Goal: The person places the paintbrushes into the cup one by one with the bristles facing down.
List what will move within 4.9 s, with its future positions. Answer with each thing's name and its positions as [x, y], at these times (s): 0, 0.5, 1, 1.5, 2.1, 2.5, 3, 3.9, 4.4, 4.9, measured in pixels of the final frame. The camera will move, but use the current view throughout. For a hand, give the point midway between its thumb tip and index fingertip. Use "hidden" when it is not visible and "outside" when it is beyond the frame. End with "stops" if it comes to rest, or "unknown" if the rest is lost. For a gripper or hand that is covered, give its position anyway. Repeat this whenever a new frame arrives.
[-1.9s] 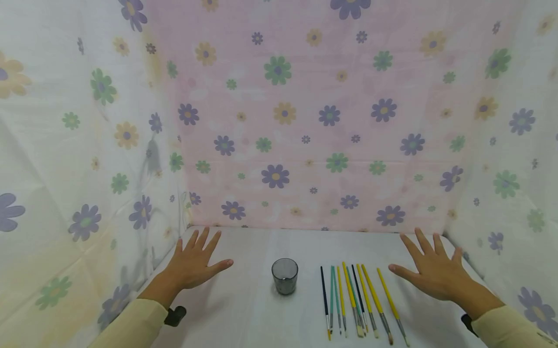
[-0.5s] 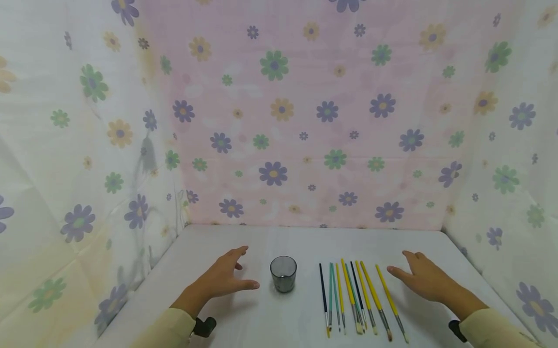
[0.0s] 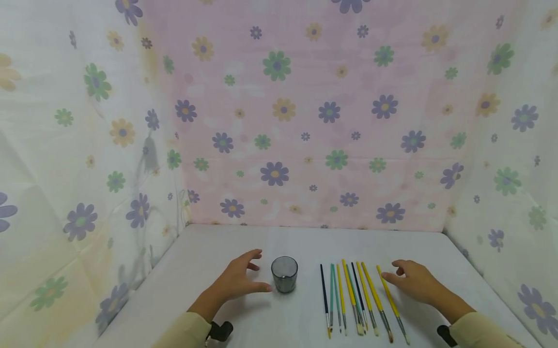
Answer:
yellow paintbrush with slim tip: [392, 304] [392, 304] [392, 303] [388, 299] [378, 283] [367, 271] [347, 259] [322, 237] [303, 248] [301, 252]
left hand: [262, 267] [272, 269] [277, 269] [278, 270] [278, 269] [278, 269] [278, 269] [281, 265] stops
right hand: [381, 269] [376, 276] [376, 282] [373, 276] [365, 260] [356, 248] [344, 235] [324, 224] [303, 235] [299, 239]

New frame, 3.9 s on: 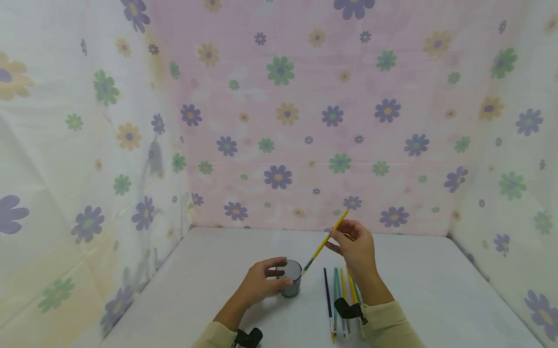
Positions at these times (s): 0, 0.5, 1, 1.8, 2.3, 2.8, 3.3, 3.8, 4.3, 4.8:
yellow paintbrush with slim tip: [325, 241] [306, 252] [304, 255] stops
right hand: [327, 228] [307, 238] [303, 242] [302, 247] [302, 246] [307, 245] [316, 239] [335, 245] [358, 252] [372, 256]

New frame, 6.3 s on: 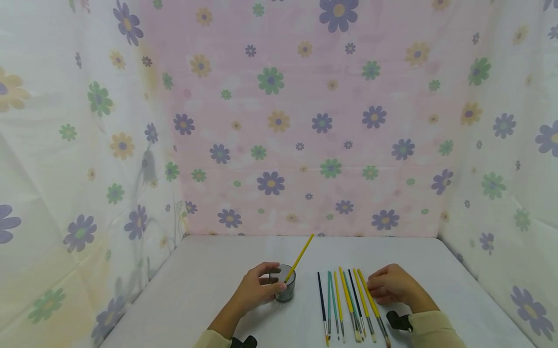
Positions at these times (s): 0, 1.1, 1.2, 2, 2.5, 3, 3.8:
thick yellow paintbrush with brown bristles: [373, 306] [375, 306] [374, 305] [373, 295] [371, 287] [367, 274] [347, 256]
right hand: [363, 281] [362, 287] [363, 286] [362, 273] [361, 266] [358, 251] [343, 234]

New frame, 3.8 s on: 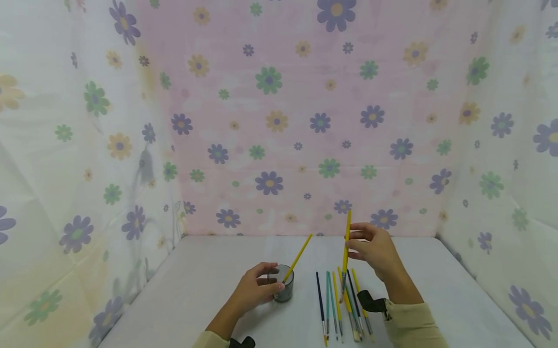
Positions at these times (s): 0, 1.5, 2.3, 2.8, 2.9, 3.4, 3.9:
thick yellow paintbrush with brown bristles: [345, 256] [312, 249] [297, 264] stops
right hand: [341, 233] [314, 237] [299, 253] [295, 258] [295, 258] [298, 257] [305, 253]

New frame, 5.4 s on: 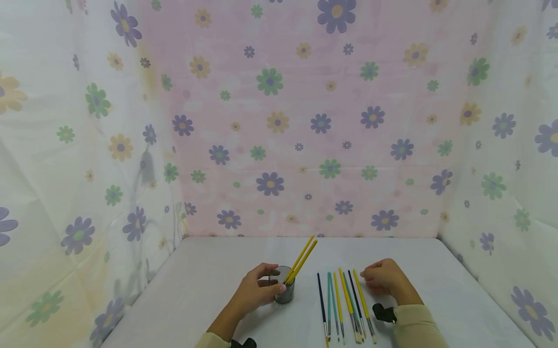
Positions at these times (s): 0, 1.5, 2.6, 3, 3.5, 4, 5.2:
yellow paintbrush with pale bristles: [364, 306] [367, 302] [366, 287] [363, 275] [358, 260] [354, 249] [322, 246]
right hand: [358, 272] [356, 281] [357, 264] [356, 255] [355, 242] [355, 233] [325, 235]

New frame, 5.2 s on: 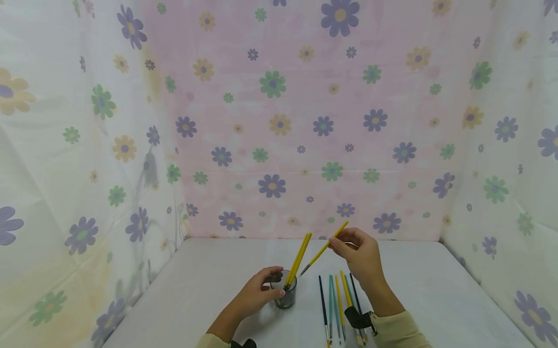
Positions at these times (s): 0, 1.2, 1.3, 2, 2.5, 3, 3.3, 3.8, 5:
yellow paintbrush with pale bristles: [324, 248] [302, 269] stops
right hand: [327, 237] [301, 260] [301, 261] [303, 261] [309, 258] [323, 267] [332, 272] [349, 280] [351, 291]

